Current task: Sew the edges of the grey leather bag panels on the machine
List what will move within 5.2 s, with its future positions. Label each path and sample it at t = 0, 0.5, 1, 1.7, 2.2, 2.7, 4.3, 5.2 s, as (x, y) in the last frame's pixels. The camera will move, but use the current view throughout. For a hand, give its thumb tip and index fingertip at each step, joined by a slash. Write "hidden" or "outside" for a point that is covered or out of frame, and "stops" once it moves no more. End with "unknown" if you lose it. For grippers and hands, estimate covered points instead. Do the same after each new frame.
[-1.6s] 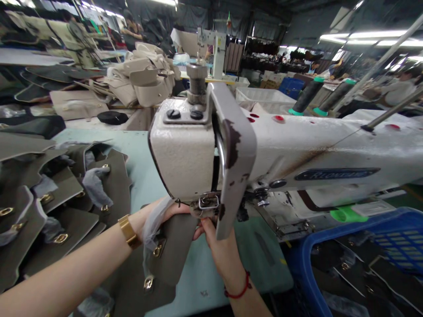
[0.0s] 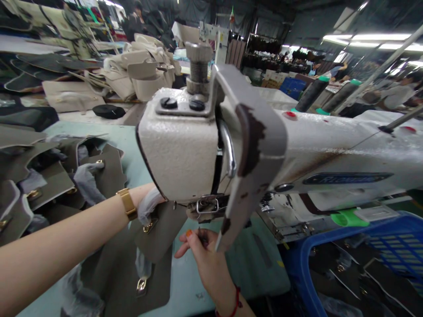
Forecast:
grey leather panel with wrapped handle: hidden hidden (175, 241) (177, 241) (176, 231) (176, 230) (189, 233) (191, 230)
small dark thread snips: (203, 239) (202, 253) (215, 242) (212, 240) (210, 236) (209, 236) hidden hidden
right hand: (192, 229)/(180, 250) (190, 244)/(177, 265) (205, 233)/(208, 256) (194, 238)/(196, 254) (193, 233)/(197, 245) (194, 232)/(199, 247) (217, 220)/(221, 233) (213, 221)/(221, 233)

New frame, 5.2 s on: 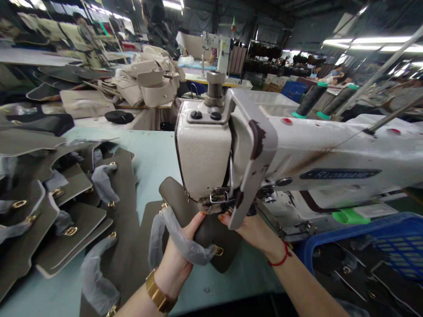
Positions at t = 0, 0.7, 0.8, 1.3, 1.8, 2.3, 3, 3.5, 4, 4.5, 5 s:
grey leather panel with wrapped handle: (200, 225) (193, 223) (191, 218) (181, 217) (184, 217) (183, 217) (184, 211) (181, 203) (177, 202) (171, 208) (172, 205)
small dark thread snips: hidden (224, 223) (222, 224) (219, 231) (222, 242) (222, 237) (220, 232) (213, 252) (214, 253) (224, 243) (207, 224)
left hand: (207, 211)/(199, 205) (202, 205)/(197, 205) (200, 202)/(191, 198) (180, 207)/(182, 202) (196, 230)/(193, 252) (198, 233)/(197, 254) (198, 223)/(195, 240) (198, 212)/(189, 228) (196, 209)/(194, 222) (201, 221)/(204, 226) (170, 222)/(177, 202)
right hand: (220, 218)/(227, 229) (212, 220)/(210, 229) (210, 220)/(207, 230) (204, 225)/(203, 243) (206, 237)/(201, 252) (206, 231)/(202, 248) (207, 225)/(205, 243) (204, 251)/(201, 262) (205, 251)/(202, 263) (212, 233)/(206, 245) (197, 214)/(196, 235)

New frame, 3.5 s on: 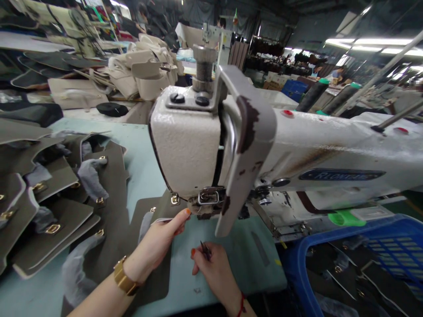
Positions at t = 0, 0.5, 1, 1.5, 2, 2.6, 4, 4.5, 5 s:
grey leather panel with wrapped handle: (172, 201) (168, 200) (162, 206) (163, 203) (153, 202) (136, 239) (140, 221) (141, 210) (146, 201)
small dark thread snips: (206, 252) (206, 252) (216, 243) (199, 224) (201, 225) (213, 220) (211, 230) (212, 221) (211, 219)
left hand: (189, 211)/(180, 227) (188, 207)/(186, 221) (193, 221)/(197, 225) (160, 221)/(169, 200) unknown
right hand: (196, 251)/(192, 262) (197, 251)/(193, 263) (204, 233)/(198, 245) (188, 213)/(186, 235) (190, 215)/(192, 233) (199, 215)/(198, 229) (198, 225)/(194, 251) (198, 213)/(192, 239) (198, 210)/(189, 230)

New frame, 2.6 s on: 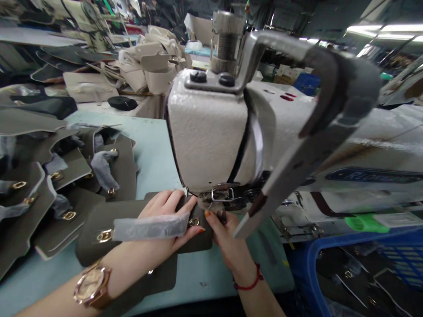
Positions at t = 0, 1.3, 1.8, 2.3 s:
grey leather panel with wrapped handle: (145, 231) (149, 213) (150, 203) (155, 194)
small dark thread snips: (221, 217) (220, 226) (220, 217) (219, 216)
right hand: (208, 211)/(206, 225) (207, 221)/(202, 247) (207, 209)/(200, 235) (206, 206)/(197, 225)

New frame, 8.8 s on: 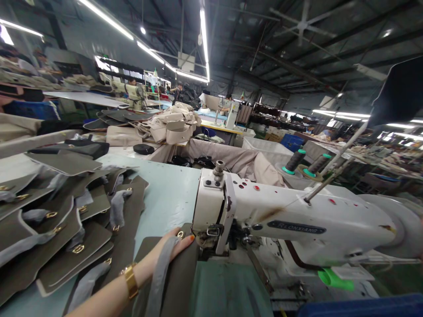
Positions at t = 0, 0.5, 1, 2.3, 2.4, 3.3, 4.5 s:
grey leather panel with wrapped handle: (144, 251) (144, 251) (155, 300) (157, 274) (164, 263) (182, 236) (183, 241)
small dark thread snips: hidden hidden hidden outside outside (208, 262) (209, 262)

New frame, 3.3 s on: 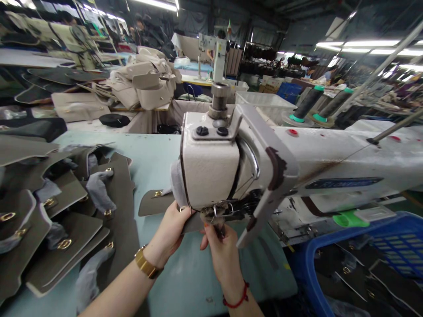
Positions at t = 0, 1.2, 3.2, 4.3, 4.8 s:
grey leather panel with wrapped handle: (160, 203) (160, 203) (160, 203) (160, 202) (166, 168)
grey leather panel with wrapped handle: (186, 207) (188, 212) (158, 230) (158, 250) (158, 250)
small dark thread snips: (219, 232) (221, 231) (228, 256) hidden (183, 218)
left hand: (199, 205)/(199, 199) (193, 201)/(199, 210) unknown
right hand: (206, 220)/(204, 243) (207, 220)/(202, 245) (216, 249)/(213, 267) (236, 259)/(226, 261) (181, 223)/(185, 221)

